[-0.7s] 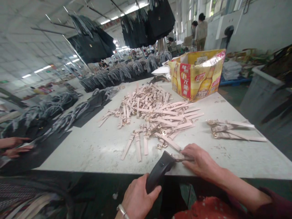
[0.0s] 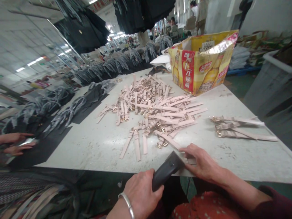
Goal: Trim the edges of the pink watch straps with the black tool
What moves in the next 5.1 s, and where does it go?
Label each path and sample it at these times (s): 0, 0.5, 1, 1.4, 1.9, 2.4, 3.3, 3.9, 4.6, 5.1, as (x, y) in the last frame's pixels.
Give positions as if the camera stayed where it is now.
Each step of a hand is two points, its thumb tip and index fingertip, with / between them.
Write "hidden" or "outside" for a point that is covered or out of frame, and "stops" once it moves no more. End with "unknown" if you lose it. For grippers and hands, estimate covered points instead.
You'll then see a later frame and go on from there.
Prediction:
black electric trimmer: (167, 170) (162, 166) (169, 163) (162, 171) (163, 175) (164, 176) (169, 174) (166, 165) (171, 171) (177, 166)
pink buckled strap: (189, 161) (189, 161) (190, 161) (188, 163) (183, 163) (181, 161) (191, 162) (190, 164) (192, 163) (197, 161)
left hand: (160, 185)/(155, 185) (156, 181)/(153, 181) (163, 178)/(158, 178) (158, 189)/(154, 186) (157, 195)/(154, 191) (159, 195)/(156, 191) (162, 192)/(156, 190) (160, 182)/(156, 181) (165, 187)/(159, 185) (169, 182)/(164, 180)
right hand: (187, 165)/(179, 153) (188, 165)/(180, 149) (188, 164)/(184, 156) (190, 165)/(184, 161) (185, 163)/(190, 169) (184, 160)/(185, 161) (193, 168)/(181, 154) (195, 166)/(182, 155) (194, 165)/(189, 166) (196, 164)/(189, 167)

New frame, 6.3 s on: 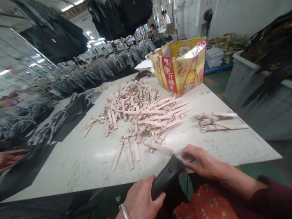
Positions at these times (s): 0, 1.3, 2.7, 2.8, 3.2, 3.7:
black electric trimmer: (167, 175) (161, 180) (167, 172) (167, 172) (164, 171) (168, 177)
pink buckled strap: (191, 161) (186, 162) (185, 162) (186, 163) (184, 163) (185, 165)
left hand: (162, 192)/(157, 191) (154, 196)/(154, 192) (161, 192)/(158, 190) (162, 191)/(159, 189) (160, 190)/(157, 188) (163, 196)/(160, 193)
right hand: (188, 165)/(184, 160) (189, 166)/(183, 163) (182, 158)/(184, 159) (182, 157)/(184, 159) (184, 158)/(183, 159) (188, 162)/(182, 160)

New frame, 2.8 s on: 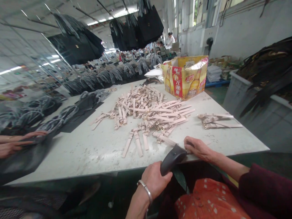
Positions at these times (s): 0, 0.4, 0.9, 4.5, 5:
pink buckled strap: (166, 140) (166, 140) (166, 140) (166, 140) (156, 139)
right hand: (186, 147)/(188, 149) (188, 147)/(187, 148) (191, 151)/(186, 149) (165, 124)/(163, 125) (159, 144)/(157, 140)

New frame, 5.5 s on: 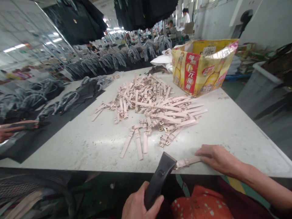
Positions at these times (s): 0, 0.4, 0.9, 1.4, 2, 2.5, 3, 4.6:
black electric trimmer: hidden (167, 181) (171, 176) (172, 175) (176, 163) (179, 162) (171, 167) (196, 137)
pink buckled strap: (190, 161) (191, 160) (192, 160) (192, 160) (198, 158) (199, 159) (197, 158) (192, 163)
right hand: (201, 157)/(196, 159) (194, 163)/(187, 156) (191, 164)/(185, 159) (194, 163)/(190, 159) (196, 161)/(193, 160) (196, 162)/(194, 159) (196, 161)/(193, 159) (195, 168)/(194, 166)

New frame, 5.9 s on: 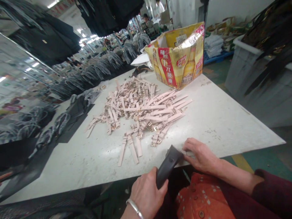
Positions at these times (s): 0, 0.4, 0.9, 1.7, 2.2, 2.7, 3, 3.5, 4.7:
black electric trimmer: (168, 164) (162, 155) (159, 168) (163, 162) (162, 163) (163, 164) (163, 163) (164, 165) (163, 163)
pink buckled strap: (188, 153) (184, 150) (182, 149) (182, 150) (185, 149) (182, 149) (181, 150) (181, 154) (183, 155)
left hand: (163, 178)/(158, 178) (161, 169)/(156, 171) (157, 184)/(153, 183) (160, 177)/(156, 178) (159, 178)/(156, 178) (160, 179)/(156, 178) (160, 177)/(156, 177) (159, 181)/(155, 180) (160, 179)/(157, 179)
right hand: (185, 156)/(185, 154) (187, 151)/(185, 149) (186, 153)/(186, 155) (189, 151)/(184, 154) (188, 151)/(182, 150) (180, 150)/(181, 153) (180, 149)/(182, 153) (182, 154)/(181, 156) (183, 157)/(183, 157)

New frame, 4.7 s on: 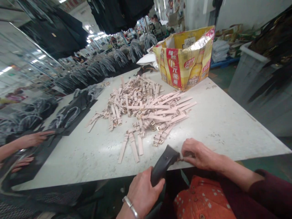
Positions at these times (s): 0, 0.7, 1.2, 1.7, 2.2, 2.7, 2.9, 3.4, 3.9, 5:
black electric trimmer: (164, 164) (159, 164) (156, 169) (162, 171) (162, 165) (161, 167) (163, 160) (160, 162) (172, 163) (166, 166)
pink buckled strap: (185, 157) (206, 119) (211, 116) stops
pink buckled strap: (168, 132) (168, 132) (167, 137) (180, 154) (183, 152) (183, 152) (184, 152) (184, 152) (183, 150) (182, 150)
left hand: (161, 179)/(157, 179) (157, 180)/(154, 180) (154, 186)/(152, 184) (158, 188)/(155, 186) (159, 181)/(155, 180) (157, 182)/(154, 181) (160, 174)/(157, 176) (158, 177)/(154, 178) (164, 182)/(161, 174) (158, 182)/(155, 179)
right hand: (186, 159)/(186, 159) (201, 120)/(197, 118) (169, 137)/(167, 139) (181, 156)/(177, 153) (183, 155)/(179, 155) (184, 154)/(179, 153) (186, 154)/(181, 153) (185, 153)/(180, 152) (185, 150)/(180, 152) (182, 154)/(181, 154)

